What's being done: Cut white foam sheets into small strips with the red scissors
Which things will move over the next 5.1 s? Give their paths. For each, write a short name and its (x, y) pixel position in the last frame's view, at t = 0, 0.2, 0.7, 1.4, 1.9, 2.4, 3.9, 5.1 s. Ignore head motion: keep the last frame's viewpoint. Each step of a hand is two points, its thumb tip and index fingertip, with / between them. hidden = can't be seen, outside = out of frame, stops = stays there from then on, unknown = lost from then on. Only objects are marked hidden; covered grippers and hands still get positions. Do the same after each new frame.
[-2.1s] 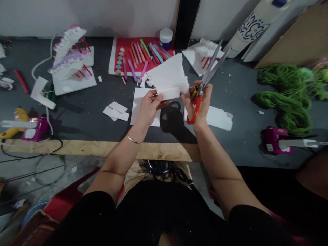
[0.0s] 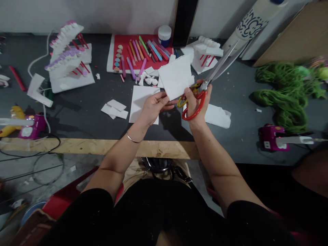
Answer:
red-handled scissors: (204, 86) (204, 87) (202, 87) (196, 89) (198, 89) (200, 88) (176, 99) (174, 97)
white foam sheet: (176, 75) (176, 76) (174, 74) (167, 74) (171, 75) (172, 74) (149, 63) (152, 66)
white foam strip: (178, 92) (178, 92) (175, 91) (169, 91) (172, 91) (174, 90) (154, 80) (155, 83)
left hand: (172, 96)/(173, 94) (171, 96)/(173, 94) (169, 92)/(169, 95) (166, 92)/(165, 92) (169, 92)/(167, 93) (169, 92)/(169, 91) (154, 83)/(149, 75) (154, 84)/(152, 79)
right hand: (186, 89)/(193, 80) (185, 89)/(192, 79) (183, 92)/(190, 80) (174, 95)/(184, 82) (179, 93)/(187, 81) (181, 92)/(188, 79) (172, 102)/(169, 107) (169, 100)/(170, 109)

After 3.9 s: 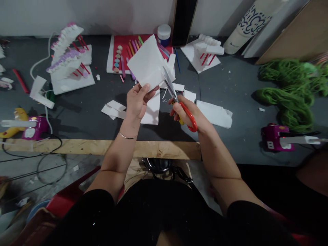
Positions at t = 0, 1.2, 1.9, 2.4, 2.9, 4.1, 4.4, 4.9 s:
white foam sheet: (148, 63) (151, 66) (150, 66) (154, 71) (144, 72) (158, 80) stops
white foam strip: (153, 80) (155, 83) (155, 83) (157, 87) (149, 87) (161, 95) stops
left hand: (153, 83)/(148, 75) (153, 84)/(151, 80) (153, 84)/(151, 82) (155, 87)/(153, 87) (147, 88)/(143, 89) (161, 96)/(158, 96) stops

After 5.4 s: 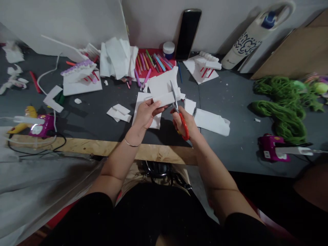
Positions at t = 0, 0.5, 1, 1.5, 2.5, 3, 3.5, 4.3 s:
red-handled scissors: (177, 106) (208, 99) (193, 90) (195, 95) (187, 98) (187, 98) (199, 91) (173, 112)
white foam sheet: (163, 87) (158, 80) (171, 86) (172, 80) (170, 82) (173, 83) (168, 83) (151, 76)
white foam strip: (164, 100) (156, 95) (165, 100) (162, 95) (160, 94) (163, 96) (157, 94) (141, 88)
ragged white foam offcut: hidden hidden hidden hidden hidden hidden (188, 87) (197, 105)
left hand: (163, 101)/(161, 100) (155, 96)/(152, 93) (165, 99)/(160, 97) (167, 98)/(165, 98) (165, 96)/(161, 101) (169, 97)/(162, 105) (161, 96)/(156, 100) (149, 88)/(145, 90)
right hand: (170, 110)/(170, 115) (192, 107)/(196, 100) (171, 100)/(182, 83) (174, 102)/(185, 86) (167, 102)/(184, 85) (173, 102)/(183, 85) (198, 87)/(192, 83) (168, 117)/(174, 124)

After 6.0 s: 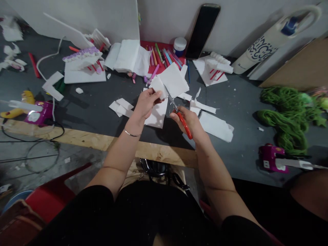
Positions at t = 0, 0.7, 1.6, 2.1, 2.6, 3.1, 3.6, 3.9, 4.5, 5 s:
red-handled scissors: (176, 108) (176, 107) (178, 107) (178, 107) (177, 107) (179, 106) (192, 101) (195, 100) (202, 96) (197, 97)
white foam sheet: (174, 81) (177, 82) (182, 85) (181, 85) (181, 86) (187, 84) stops
white foam strip: (159, 87) (161, 90) (166, 93) (165, 93) (165, 93) (167, 96) (155, 90) (132, 91) (122, 88) (175, 84)
left hand: (164, 92)/(161, 93) (164, 94)/(163, 96) (171, 98)/(166, 101) (170, 97)/(166, 100) (170, 97)/(165, 101) (172, 101)/(168, 103) (156, 96)/(153, 91) (132, 97)/(131, 91) (120, 91)/(117, 90) (172, 87)/(168, 87)
right hand: (166, 112)/(173, 117) (166, 110)/(173, 116) (167, 111)/(172, 114) (167, 108)/(173, 115) (166, 109)/(173, 115) (169, 108)/(175, 115) (191, 95)/(182, 106) (196, 93)/(184, 105) (208, 91)/(191, 101) (196, 91)/(186, 102)

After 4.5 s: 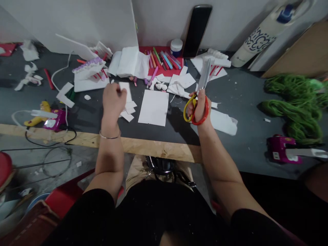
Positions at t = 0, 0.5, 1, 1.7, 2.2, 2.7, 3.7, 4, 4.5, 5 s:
red-handled scissors: (200, 92) (196, 92) (194, 91) (187, 85) (190, 85) (191, 91) (196, 87) (188, 92) stops
white foam sheet: (186, 81) (186, 81) (186, 81) (173, 81) (171, 82) (174, 98) (179, 84) (173, 88) (174, 89) (175, 91)
white foam strip: (125, 91) (175, 83) (176, 88) (180, 105) (159, 92) (167, 96) (165, 94) (169, 96) stops
long thin white foam scrap: hidden hidden hidden hidden (165, 105) (171, 124) stops
left hand: (123, 94)/(120, 93) (171, 86)/(168, 86) (174, 88)/(171, 89) (176, 109)/(172, 107) (158, 89)/(155, 94) (167, 94)/(161, 97) (164, 92)/(161, 93) (169, 93)/(164, 94) (168, 94)/(164, 88) (169, 93)/(166, 89)
right hand: (204, 85)/(190, 98) (194, 87)/(186, 98) (182, 91)/(186, 94) (172, 83)/(179, 89) (178, 87)/(183, 95) (179, 101)/(191, 102) (179, 95)/(187, 90) (173, 99)/(179, 92) (172, 101)/(179, 90) (171, 100)/(179, 88)

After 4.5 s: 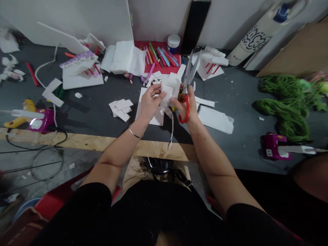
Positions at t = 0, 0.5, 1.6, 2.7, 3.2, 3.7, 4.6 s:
red-handled scissors: (185, 91) (186, 89) (192, 89) stops
white foam strip: (167, 95) (168, 95) (168, 88) (168, 89) (171, 88) (169, 88) (167, 89)
left hand: (166, 93)/(162, 86) (167, 91)/(163, 88) (166, 96)/(165, 94) (167, 96)/(165, 93) (167, 93)/(166, 93) (171, 92)/(168, 96) (169, 92)/(167, 97)

